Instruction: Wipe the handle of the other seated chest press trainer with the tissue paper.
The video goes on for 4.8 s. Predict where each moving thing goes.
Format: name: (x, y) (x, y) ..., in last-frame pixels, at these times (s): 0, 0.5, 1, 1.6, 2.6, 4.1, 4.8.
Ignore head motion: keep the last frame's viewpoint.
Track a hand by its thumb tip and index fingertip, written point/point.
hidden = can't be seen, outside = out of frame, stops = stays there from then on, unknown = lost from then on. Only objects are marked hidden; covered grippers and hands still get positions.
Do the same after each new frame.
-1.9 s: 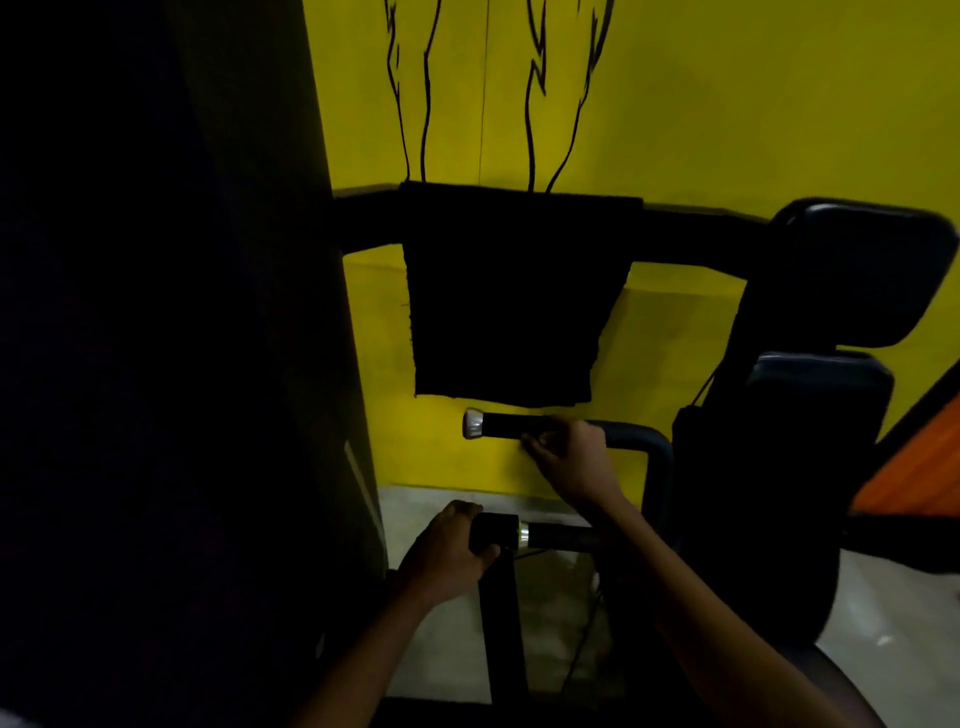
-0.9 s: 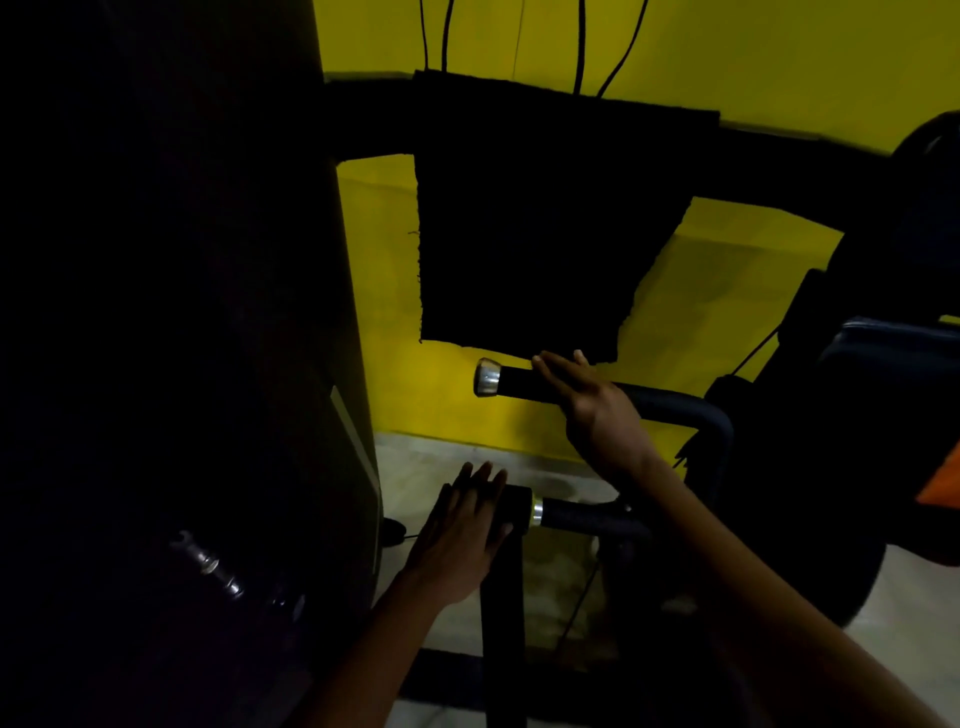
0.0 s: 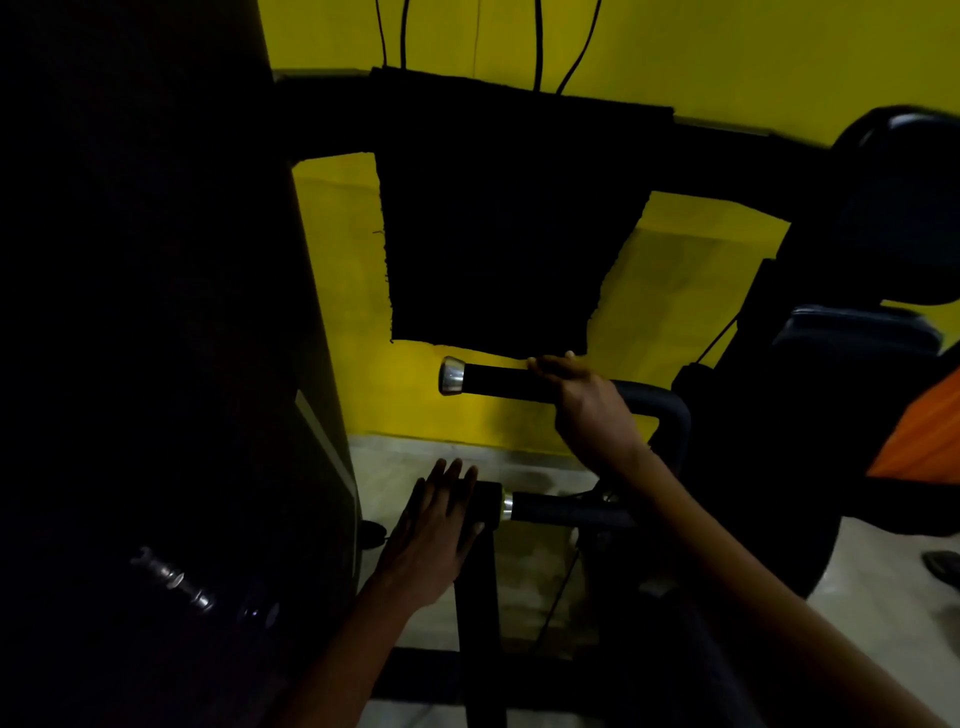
white tissue paper: (535, 366) (565, 380) (551, 372) (622, 380) hidden (503, 373) (586, 381)
right hand: (562, 386)/(539, 364) (576, 385)/(573, 376) (570, 394)/(550, 386) (636, 388)/(617, 373) (632, 404)/(620, 393) (519, 395)/(512, 375) (599, 383)/(591, 376)

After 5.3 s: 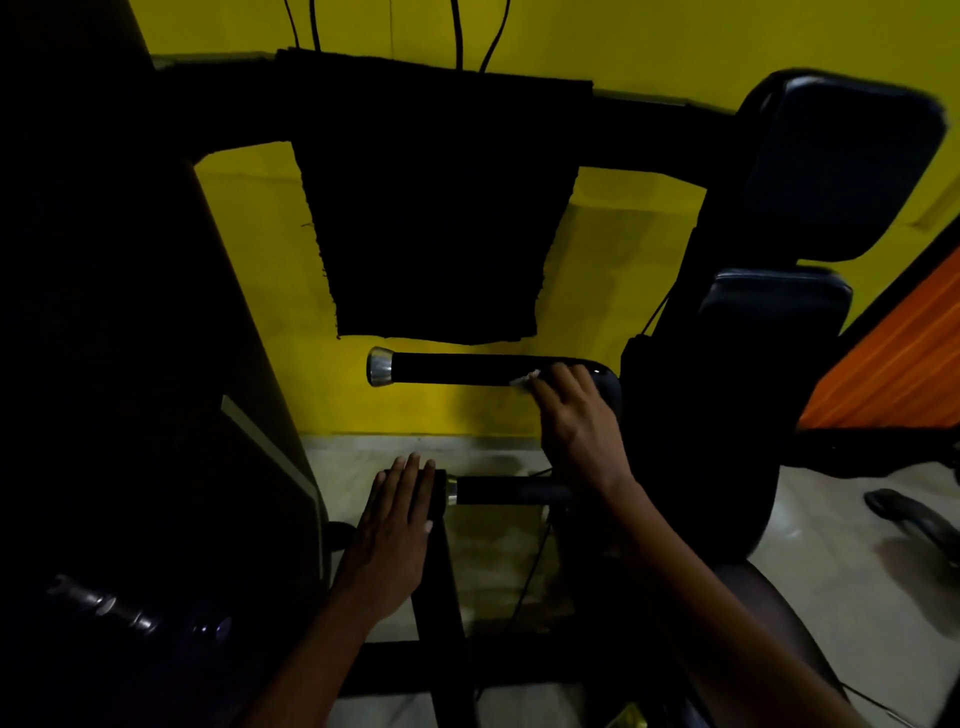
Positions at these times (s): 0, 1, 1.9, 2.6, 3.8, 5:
white tissue paper: (526, 380) hidden (449, 366) (461, 313) (556, 259) (596, 263)
left hand: (425, 518)/(421, 466) (421, 512)/(419, 461) (407, 504)/(400, 457) (434, 305)/(440, 300) (548, 273)/(549, 266) (563, 254)/(545, 270)
right hand: (547, 400)/(532, 382) (416, 385)/(409, 372) (467, 353)/(462, 349) (499, 285)/(513, 288) (593, 270)/(611, 225) (607, 260)/(631, 206)

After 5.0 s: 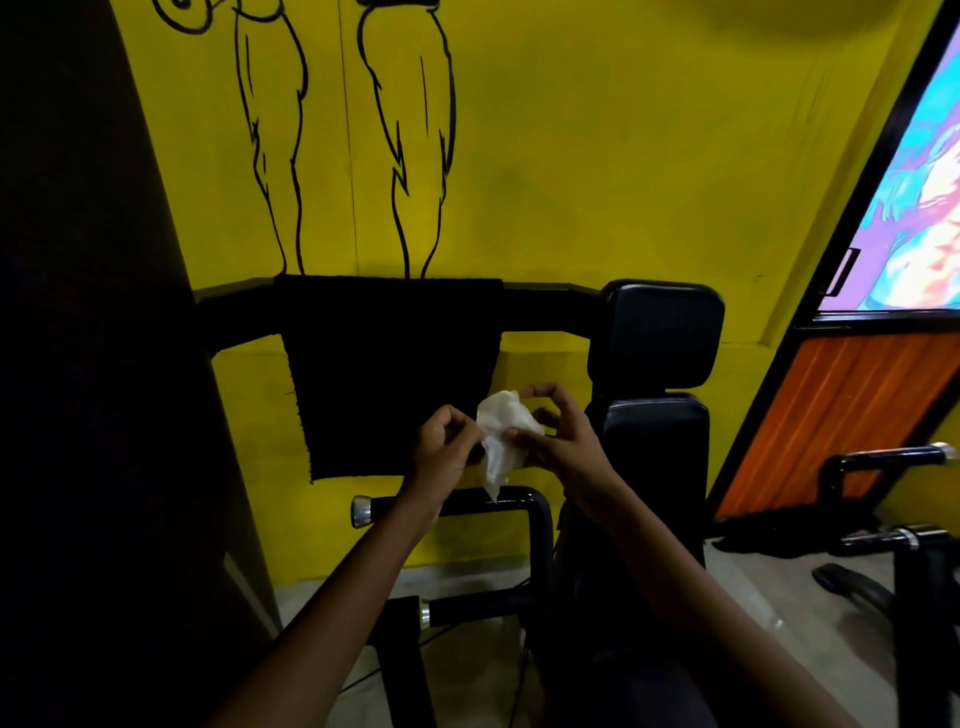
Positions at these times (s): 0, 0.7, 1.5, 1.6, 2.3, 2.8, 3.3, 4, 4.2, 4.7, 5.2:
white tissue paper: (502, 434) (508, 426) (515, 470) (525, 472) (540, 497) (552, 507) (555, 536) (554, 590) (560, 556) (535, 540) (533, 532)
left hand: (483, 428)/(473, 439) (501, 447)/(497, 423) (511, 474)/(512, 478) (519, 487)/(532, 483) (416, 634)/(392, 594) (418, 640)/(402, 589) (416, 640)/(402, 591) (417, 638)/(403, 590) (417, 637)/(402, 591) (418, 636)/(402, 591) (415, 647)/(402, 593)
right hand: (507, 434)/(517, 400) (511, 460)/(508, 418) (523, 471)/(520, 461) (523, 482)/(518, 468) (550, 520)/(546, 496) (546, 511)/(549, 505) (556, 529)/(559, 517) (553, 584)/(559, 578) (562, 547)/(566, 545) (536, 548)/(532, 523) (535, 550)/(531, 525)

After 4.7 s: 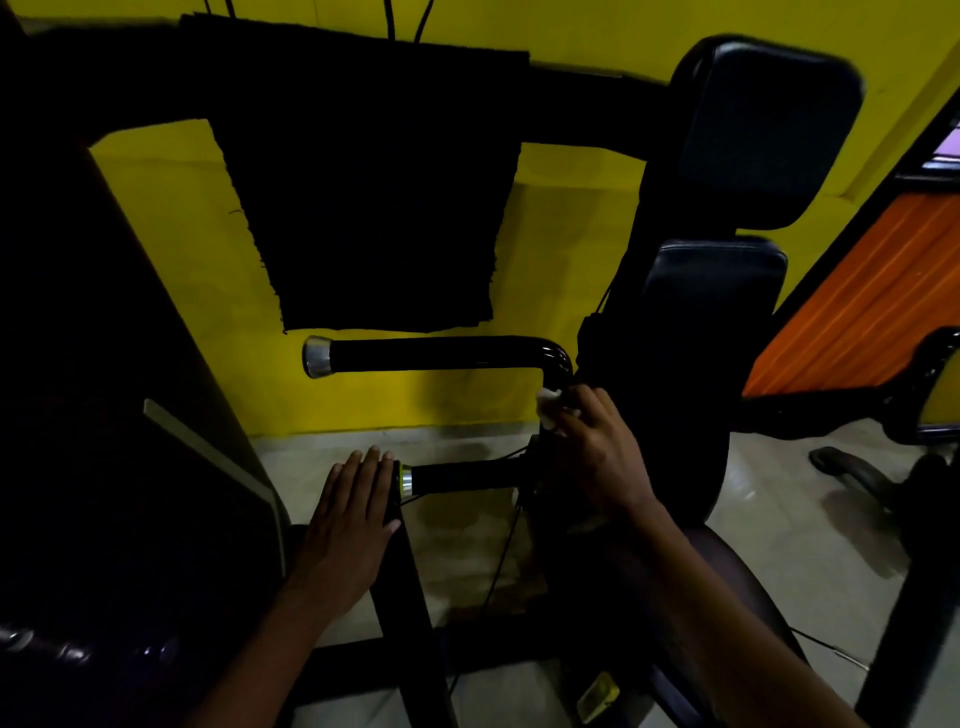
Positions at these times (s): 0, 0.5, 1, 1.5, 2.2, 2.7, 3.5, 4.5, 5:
white tissue paper: (549, 405) (547, 395) (537, 439) (540, 427) (557, 395) (531, 462) (502, 461) hidden hidden
right hand: (550, 415)/(547, 384) (548, 417)/(545, 387) (541, 475)/(536, 434) (553, 457)/(551, 438) (563, 422)/(555, 386) (525, 484)/(525, 451) (512, 474)/(508, 467) (425, 489)/(422, 484) (500, 486)/(499, 475)

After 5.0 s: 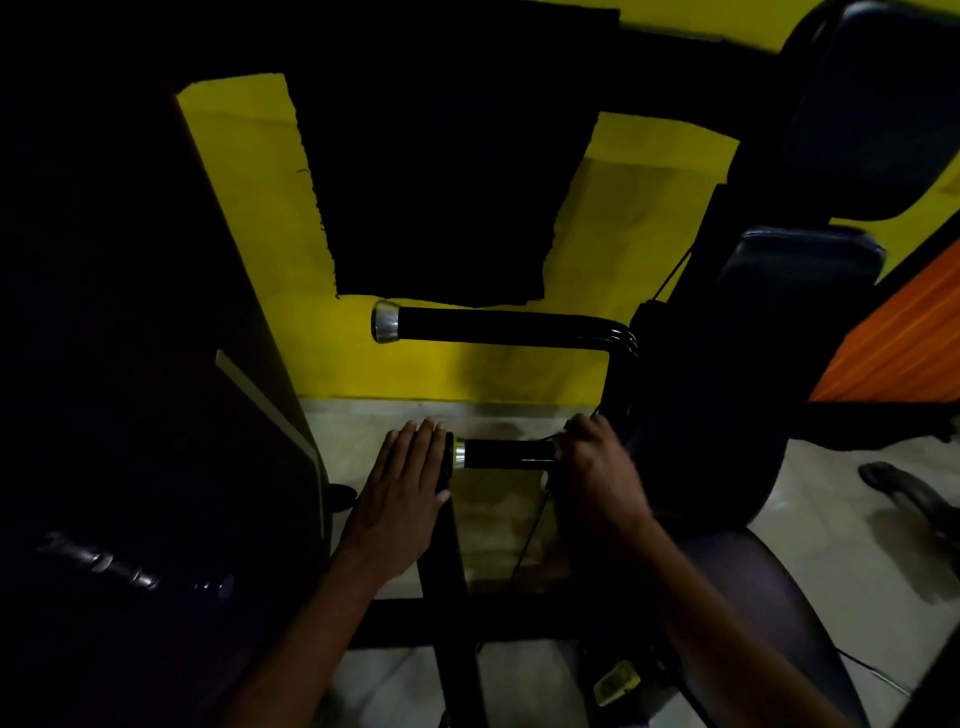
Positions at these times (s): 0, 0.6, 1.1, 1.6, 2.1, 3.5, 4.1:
white tissue paper: hidden (523, 442) (504, 447) hidden hidden (533, 464) (549, 442)
right hand: (552, 468)/(551, 456) (548, 426)/(538, 427) (520, 452)/(509, 451) (498, 466)/(482, 445) (476, 460)/(464, 436) (536, 481)/(531, 464) (545, 471)/(545, 449)

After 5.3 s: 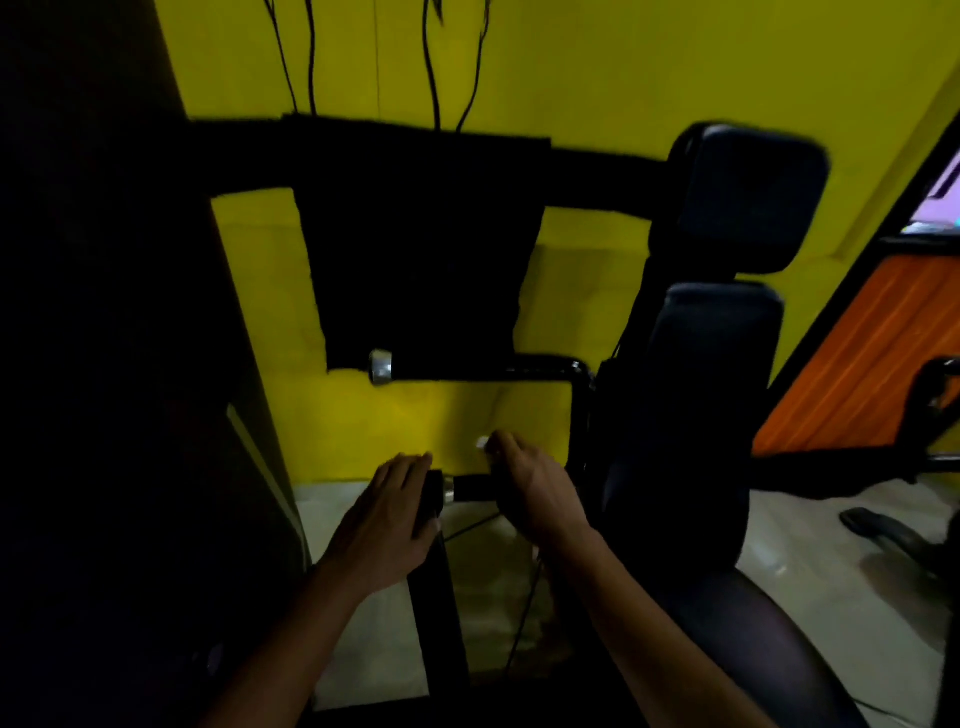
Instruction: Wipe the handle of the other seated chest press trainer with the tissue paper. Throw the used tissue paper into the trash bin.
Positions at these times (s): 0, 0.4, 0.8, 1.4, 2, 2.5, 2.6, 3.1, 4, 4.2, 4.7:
white tissue paper: (485, 443) (592, 405) outside hidden hidden hidden hidden hidden hidden hidden hidden
left hand: (440, 510)/(429, 446) (521, 472)/(500, 388) (829, 581)/(793, 466) unknown
right hand: (488, 461)/(489, 447) (607, 425)/(592, 413) outside unknown

